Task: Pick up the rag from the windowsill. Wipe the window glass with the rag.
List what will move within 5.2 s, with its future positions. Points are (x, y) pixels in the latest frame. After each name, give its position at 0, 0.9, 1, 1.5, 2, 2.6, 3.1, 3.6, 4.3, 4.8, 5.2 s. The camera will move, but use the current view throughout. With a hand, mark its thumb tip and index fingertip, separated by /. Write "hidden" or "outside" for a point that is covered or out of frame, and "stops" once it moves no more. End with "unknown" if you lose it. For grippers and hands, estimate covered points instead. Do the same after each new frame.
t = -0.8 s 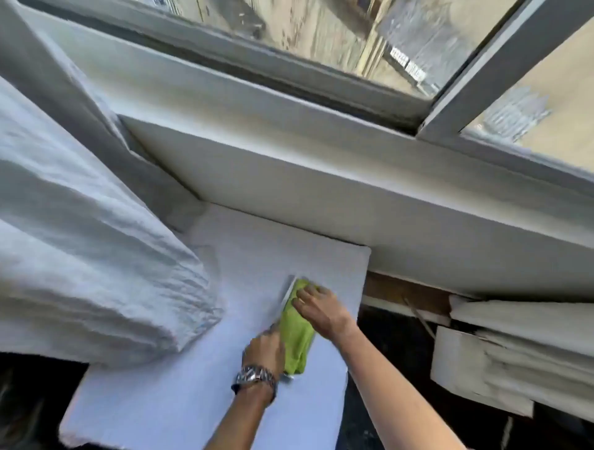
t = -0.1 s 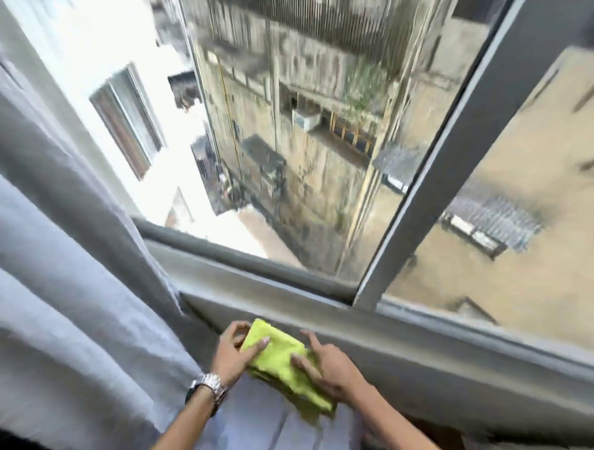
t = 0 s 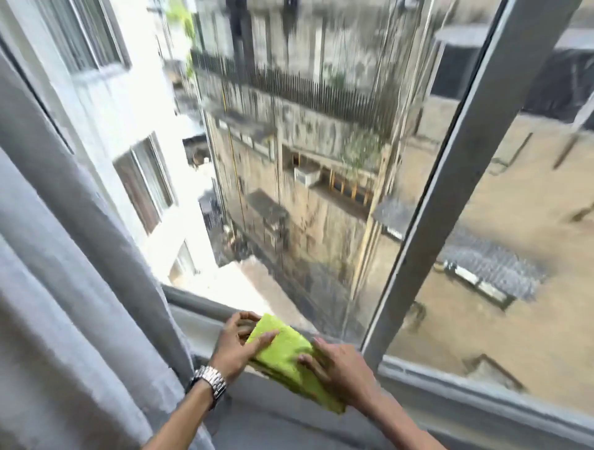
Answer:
lime green rag: (290, 359) outside outside outside outside outside outside outside (303, 63) outside outside
left hand: (274, 344)/(260, 328) outside outside outside outside outside outside outside outside outside outside
right hand: (298, 356)/(310, 348) outside outside outside outside outside outside outside (260, 53)/outside outside outside

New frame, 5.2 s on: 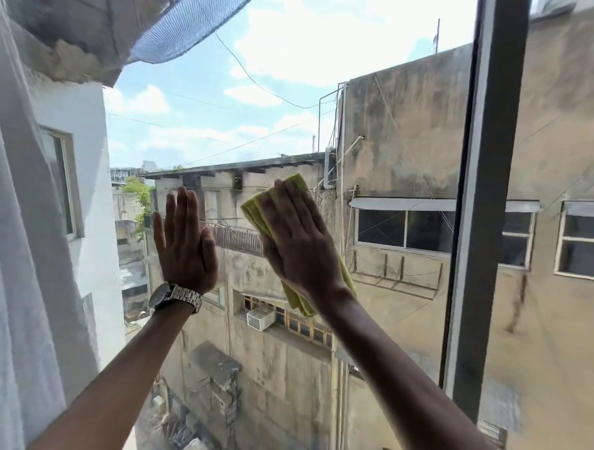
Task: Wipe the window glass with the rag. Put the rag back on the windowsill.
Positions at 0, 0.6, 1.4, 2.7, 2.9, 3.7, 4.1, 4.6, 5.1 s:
lime green rag: (297, 243) (348, 349) (276, 235) (299, 206) (316, 263) (331, 181) (307, 271) (311, 418) outside
left hand: (203, 229)/(186, 196) (206, 228)/(185, 195) (198, 230)/(188, 197) (213, 232)/(182, 199) (210, 235)/(181, 203) (209, 237)/(186, 205) (206, 233)/(186, 203) outside/(305, 414) outside
right hand: (270, 228)/(274, 193) (321, 335)/(323, 302) (254, 219)/(257, 182) (269, 183)/(298, 141) (290, 257)/(279, 223) (303, 167)/(328, 123) (295, 251)/(281, 227) (327, 408)/(326, 383) outside

